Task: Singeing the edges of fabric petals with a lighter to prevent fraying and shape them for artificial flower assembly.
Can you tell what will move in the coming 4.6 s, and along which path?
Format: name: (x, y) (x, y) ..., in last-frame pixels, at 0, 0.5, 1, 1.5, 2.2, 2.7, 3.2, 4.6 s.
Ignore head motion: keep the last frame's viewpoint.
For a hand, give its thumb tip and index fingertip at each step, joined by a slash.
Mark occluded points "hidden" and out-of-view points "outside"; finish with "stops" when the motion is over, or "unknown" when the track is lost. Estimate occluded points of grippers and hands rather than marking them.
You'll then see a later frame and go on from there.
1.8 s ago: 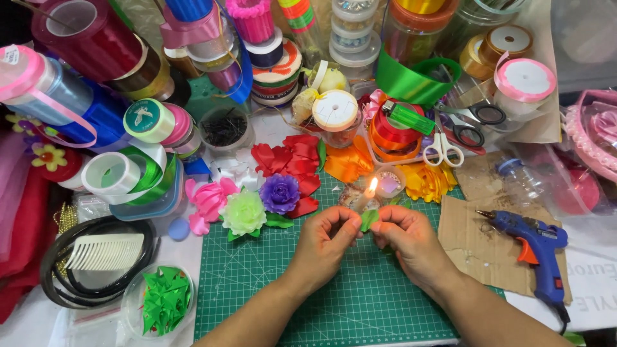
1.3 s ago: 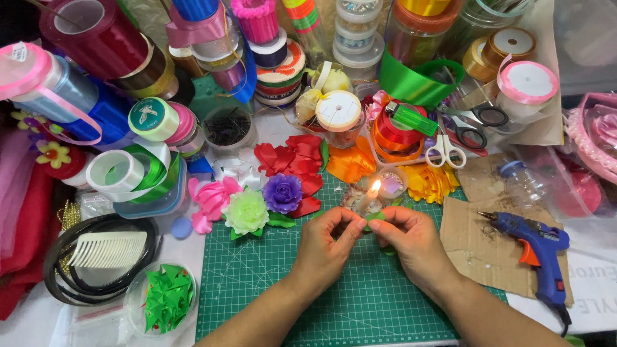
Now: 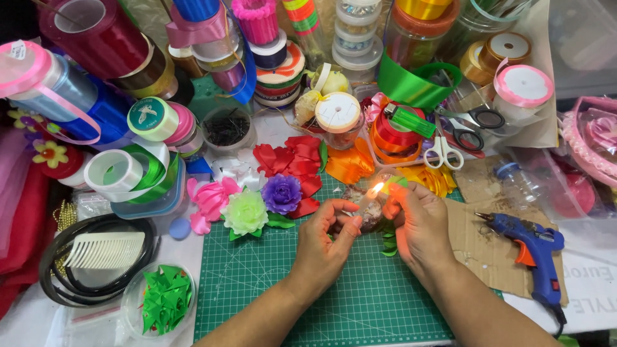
small green fabric leaf: (396, 182) (390, 190) (384, 197) (377, 203) (365, 224) (369, 222) (397, 200) (381, 199)
right hand: (392, 184)/(398, 198) (388, 191)/(392, 200) (380, 197)/(382, 205) (376, 204)/(378, 214) (359, 231)/(369, 241) (370, 227)/(367, 223) (393, 202)/(399, 213) (379, 203)/(378, 207)

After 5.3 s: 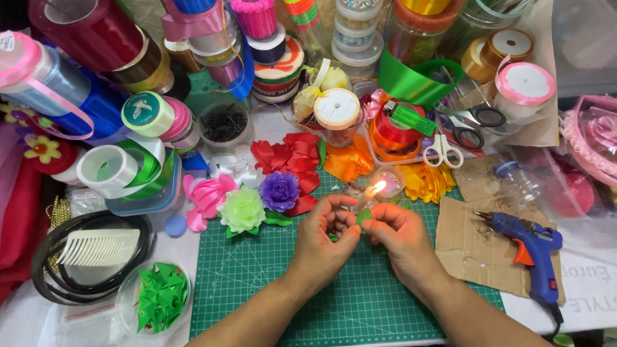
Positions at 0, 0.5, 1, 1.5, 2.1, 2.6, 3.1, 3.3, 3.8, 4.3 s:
small green fabric leaf: (364, 217) (391, 197) (387, 188) (381, 197) (373, 209) (401, 212) (396, 208) (394, 209) (394, 209) hidden
small green fabric leaf: hidden hidden hidden hidden hidden (331, 231) (337, 231) (337, 232) (357, 237) (371, 221)
left hand: (357, 228)/(357, 207) (348, 217)/(344, 196) (346, 215)/(342, 197) (347, 215)/(343, 195) (347, 214)/(341, 193) (326, 220)/(323, 210) (332, 235)/(327, 227) (328, 234)/(327, 229) (354, 241)/(358, 227) (368, 229)/(365, 226)
right hand: (363, 224)/(366, 227) (392, 196)/(393, 199) (386, 189)/(384, 190) (380, 195)/(379, 197) (372, 209)/(373, 216) (406, 225)/(410, 224) (407, 201)/(415, 213) (412, 198)/(405, 207) (401, 224)/(403, 222) (371, 229)/(367, 227)

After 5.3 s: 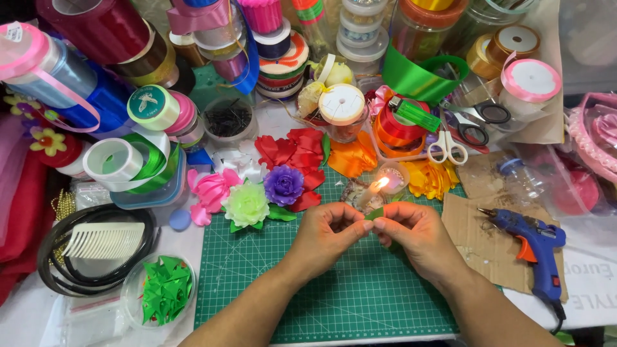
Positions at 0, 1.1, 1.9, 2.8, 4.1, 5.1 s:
small green fabric leaf: (374, 214) (400, 177) (393, 181) (383, 191) (366, 222) (375, 207)
left hand: (369, 224)/(368, 225) (347, 197)/(352, 198) (348, 198)/(353, 198) (348, 197)/(352, 197) (358, 223)/(359, 198) (365, 216)/(357, 196)
right hand: (375, 221)/(371, 224) (400, 180)/(397, 183) (392, 183)/(389, 188) (382, 191)/(381, 200) (364, 224)/(367, 227) (372, 214)/(372, 218)

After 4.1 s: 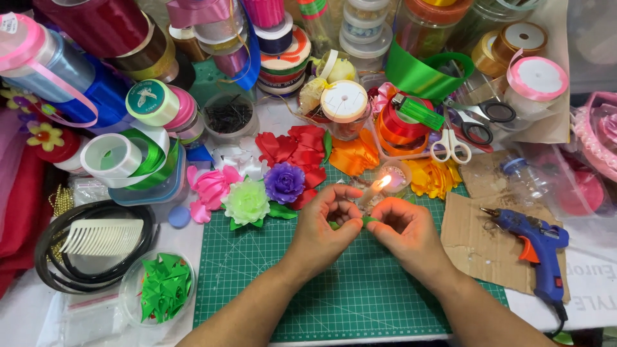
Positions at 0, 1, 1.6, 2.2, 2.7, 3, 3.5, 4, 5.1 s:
small green fabric leaf: (368, 221) (377, 206) (401, 181) (396, 182) (389, 188) (383, 193) (372, 198) (374, 209) (389, 233)
left hand: (360, 222)/(361, 196) (367, 216)/(359, 195) (361, 213)/(356, 191) (361, 214)/(356, 192) (361, 212)/(356, 191) (360, 212)/(356, 191) (361, 209)/(356, 190) (363, 215)/(356, 190) (377, 237)/(383, 221)
right hand: (366, 223)/(368, 226) (374, 213)/(374, 217) (398, 185)/(396, 192) (391, 184)/(392, 193) (386, 190)/(386, 202) (381, 196)/(380, 206) (368, 204)/(366, 208) (374, 218)/(370, 214) (541, 268)/(577, 272)

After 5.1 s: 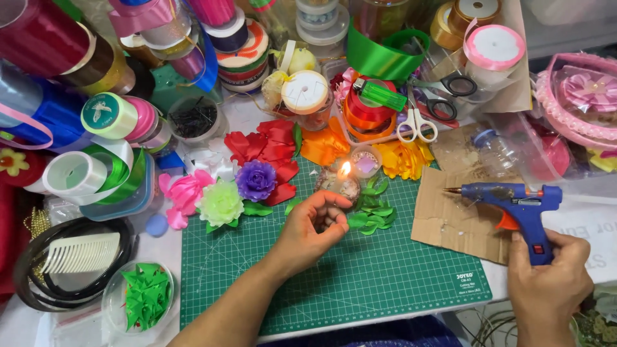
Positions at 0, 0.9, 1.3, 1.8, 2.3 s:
blue hot glue gun: (522, 205) (493, 213) stops
left hand: (347, 225)/(351, 209) (341, 222)/(328, 213) (337, 228)/(332, 211) (336, 222)/(332, 206) (346, 221)/(343, 212)
right hand: (517, 237)/(552, 237) (396, 225)/(397, 199) (348, 233)/(338, 214) (344, 224)/(339, 212) (353, 220)/(352, 207)

